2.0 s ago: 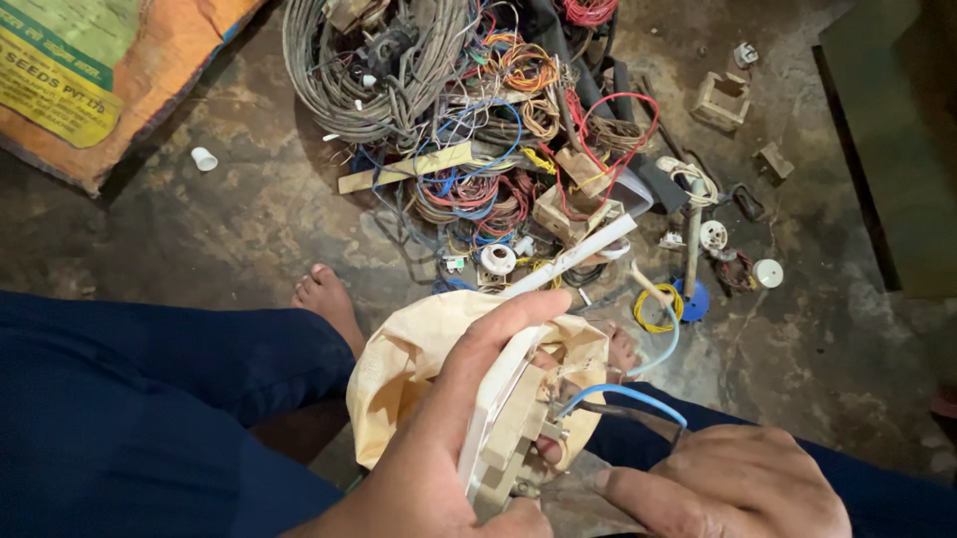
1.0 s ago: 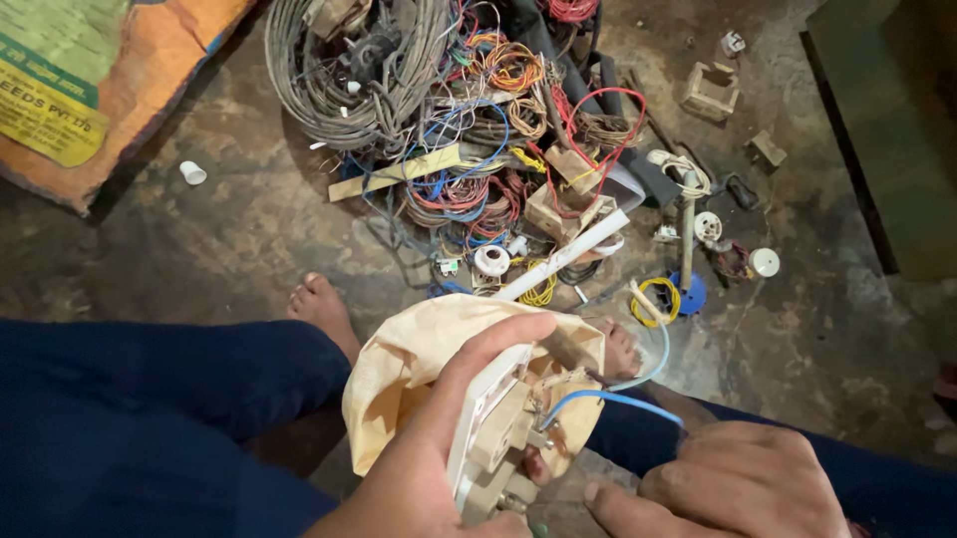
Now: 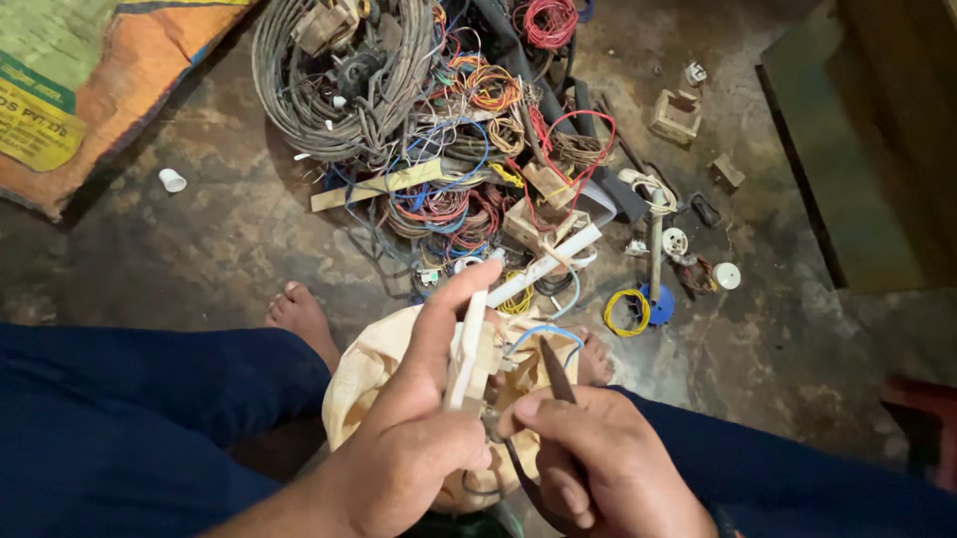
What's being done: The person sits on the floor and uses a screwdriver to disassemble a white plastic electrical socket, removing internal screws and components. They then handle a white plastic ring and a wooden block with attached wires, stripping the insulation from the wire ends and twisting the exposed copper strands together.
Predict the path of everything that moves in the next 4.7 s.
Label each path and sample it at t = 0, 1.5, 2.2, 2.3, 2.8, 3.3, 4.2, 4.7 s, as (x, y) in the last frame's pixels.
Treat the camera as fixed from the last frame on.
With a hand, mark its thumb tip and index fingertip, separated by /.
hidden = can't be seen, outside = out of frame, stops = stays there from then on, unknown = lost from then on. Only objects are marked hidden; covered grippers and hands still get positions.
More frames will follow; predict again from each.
white plastic electrical socket: (473, 374) (474, 391) (475, 396) (474, 396) (467, 395) (460, 393) (397, 322) (456, 375)
sickle with wooden handle: (541, 471) (570, 405) (570, 380) (571, 380) (565, 378) (567, 382) (621, 341) (620, 372)
short blue wire: (553, 330) (546, 339) (549, 331) (549, 331) (541, 327) (529, 318) (462, 267) (532, 320)
short black wire: (478, 489) (487, 483) (500, 478) (499, 478) (501, 475) (499, 467) hidden hidden
left hand: (467, 451)/(488, 282) (475, 443)/(502, 297) (476, 422)/(498, 300) (473, 424)/(495, 300) (469, 414)/(490, 300) (459, 360)/(476, 295) (373, 277)/(383, 250) (448, 320)/(469, 276)
right hand: (536, 406)/(526, 443) (513, 443)/(519, 439) (514, 437)/(521, 412) (521, 428)/(519, 411) (516, 424)/(513, 401) (513, 426)/(519, 409) (595, 359)/(573, 381) (563, 393)/(552, 381)

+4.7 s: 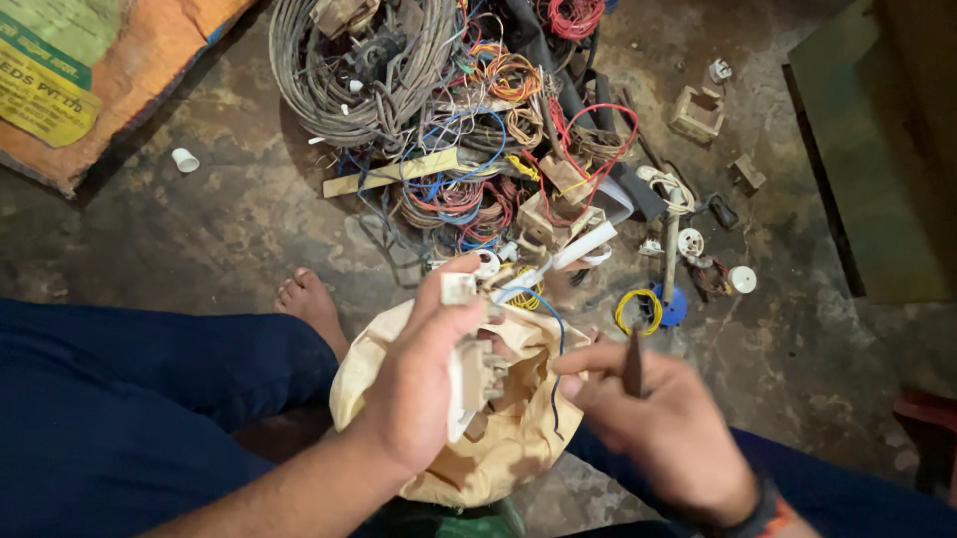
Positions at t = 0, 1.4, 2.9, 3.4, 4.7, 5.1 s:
white plastic electrical socket: (471, 362) (488, 372) (483, 378) (479, 372) (499, 409) (501, 432)
sickle with wooden handle: (634, 366) (563, 382) (563, 383) (561, 375) (574, 385) (570, 395)
short blue wire: (550, 309) (543, 318) (546, 323) (555, 320) (573, 341) (579, 358)
left hand: (466, 306)/(486, 262) (493, 327)/(500, 276) (484, 319)/(507, 285) (466, 304)/(516, 295) (478, 319)/(547, 317) (499, 352)/(551, 337)
right hand: (576, 385)/(564, 372) (515, 394)/(516, 380) (520, 392)/(517, 390) (564, 391)/(558, 362) (577, 392)/(575, 367) (580, 405)/(567, 378)

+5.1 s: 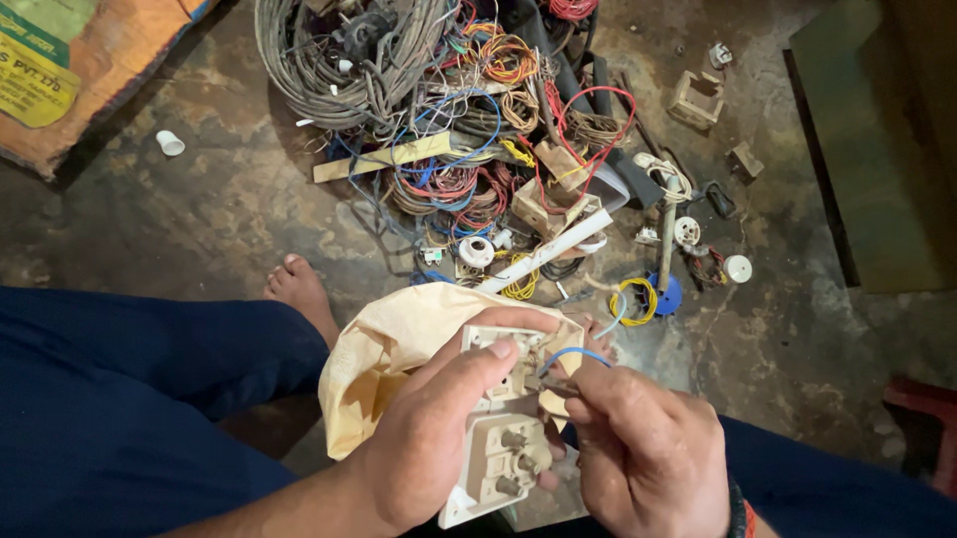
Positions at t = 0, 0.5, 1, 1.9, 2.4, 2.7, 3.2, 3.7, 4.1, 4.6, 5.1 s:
white plastic electrical socket: (498, 426) (448, 448) (493, 423) (495, 417) (497, 417) (496, 418) (495, 417) (511, 424) (513, 424) (519, 414) (513, 416)
sickle with wooden handle: (568, 389) (578, 351) (554, 411) (587, 378) (580, 375) (579, 382) (576, 364) (562, 404) (570, 392) (590, 351) (590, 391)
short blue wire: (579, 351) (547, 387) (547, 337) (552, 345) (547, 344) (540, 350) (541, 351) (574, 307) (596, 319) (589, 314) (551, 354)
left hand: (496, 344)/(550, 329) (512, 362)/(536, 411) (507, 341)/(507, 315) (517, 339)/(522, 327) (519, 338)/(519, 322) (517, 336)/(519, 324) (518, 333)/(530, 323) (531, 347)/(537, 330) (538, 340)/(552, 323) (532, 339)/(544, 324) (525, 336)/(540, 319)
right hand: (579, 399)/(565, 372) (578, 432)/(554, 407) (561, 371)/(549, 393) (541, 391)/(535, 386) (549, 374)/(538, 377) (543, 387)/(534, 382) (553, 375)/(540, 371) (560, 351)/(548, 368) (573, 348)/(566, 372) (582, 354)/(569, 378) (553, 391)/(536, 393)

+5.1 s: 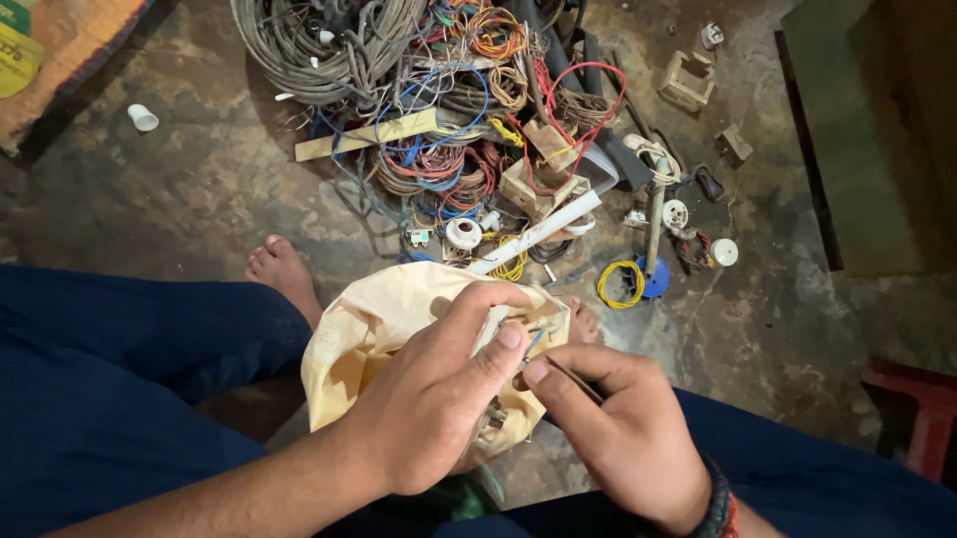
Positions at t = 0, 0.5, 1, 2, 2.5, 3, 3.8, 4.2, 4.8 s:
white plastic electrical socket: (495, 403) (494, 402) (505, 373) (477, 398) (481, 406) (481, 403) stops
sickle with wooden handle: (574, 378) (586, 361) (558, 376) (637, 314) (583, 398) (577, 394) stops
short blue wire: (535, 341) (535, 336) (543, 306) (625, 201) hidden hidden hidden hidden hidden
left hand: (508, 322)/(524, 305) (509, 321)/(523, 306) (525, 342)/(534, 317) (482, 318)/(533, 313) (479, 322)/(519, 316) (481, 321)/(519, 312) stops
right hand: (537, 378)/(519, 380) (546, 366)/(533, 360) (555, 338)/(539, 352) (683, 271)/(662, 270) (531, 398)/(539, 377) (530, 385)/(537, 363) (536, 391)/(548, 369) (538, 377)/(542, 362) (535, 387)/(545, 378)

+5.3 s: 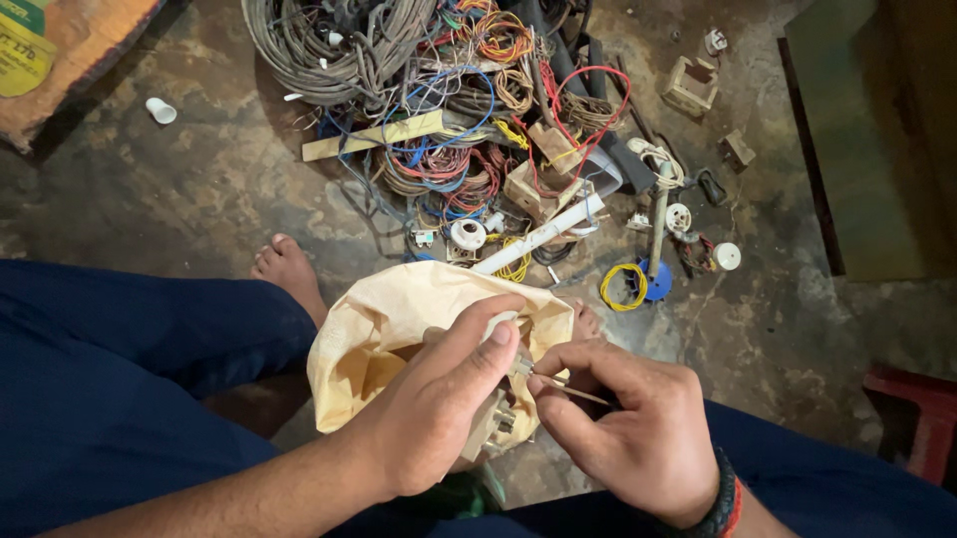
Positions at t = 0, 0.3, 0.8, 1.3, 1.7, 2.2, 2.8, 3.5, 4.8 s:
white plastic electrical socket: (492, 400) (506, 359) (477, 394) (491, 390) (488, 394) (490, 394) (495, 376) (464, 372) (427, 407)
sickle with wooden handle: (576, 392) (577, 392) (583, 394) (581, 372) (591, 391) (580, 392) (569, 396) (551, 418) (581, 310)
left hand: (495, 326)/(519, 310) (515, 346)/(525, 300) (466, 306)/(545, 316) (484, 339)/(537, 298) (489, 340)/(545, 306) (500, 394)/(528, 297) (505, 424)/(523, 306) (463, 303)/(512, 274) (483, 340)/(525, 409)
right hand: (547, 392)/(548, 370) (550, 392)/(554, 367) (561, 396)/(561, 381) (567, 379)/(567, 372) (551, 390)/(560, 377) (556, 391)/(560, 386) (555, 401)/(557, 408) (573, 395)/(569, 392) (573, 458)/(552, 417)

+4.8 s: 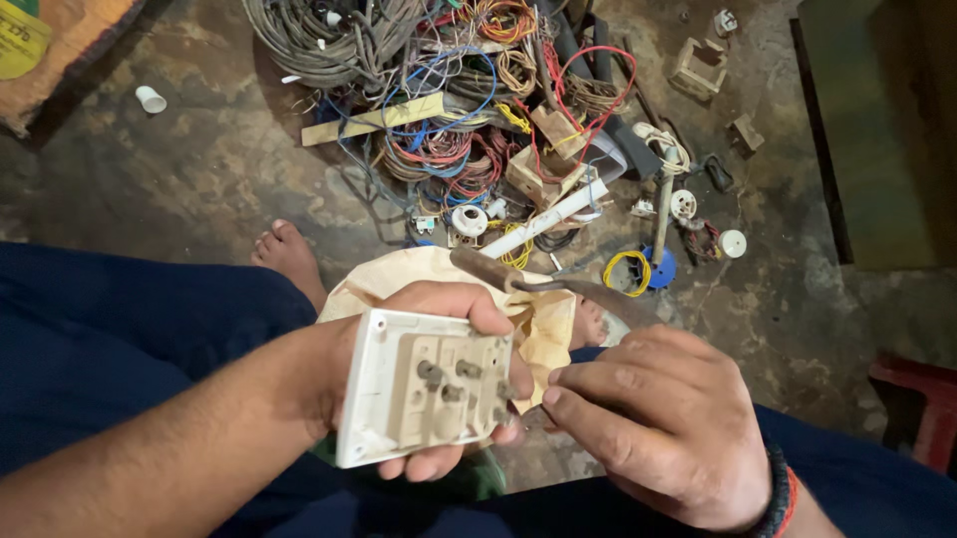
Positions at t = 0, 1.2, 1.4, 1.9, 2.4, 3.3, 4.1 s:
white plastic electrical socket: (428, 389) (432, 396) (430, 396) (427, 404) (433, 406) (440, 356) (489, 389)
sickle with wooden handle: (583, 291) (558, 301) (560, 300) (551, 292) (560, 330) (563, 392) (584, 389)
left hand: (484, 324)/(526, 392) (504, 343)/(517, 444) (497, 340)/(526, 422) (482, 326)/(509, 374) (469, 312)/(499, 351) (465, 280)/(515, 272) (466, 325)/(556, 266)
right hand: (572, 440)/(551, 399) (562, 468)/(536, 427) (563, 477)/(536, 425) (556, 414)/(534, 383) (545, 394)/(538, 379) (556, 424)/(565, 338) (501, 507)/(573, 301)

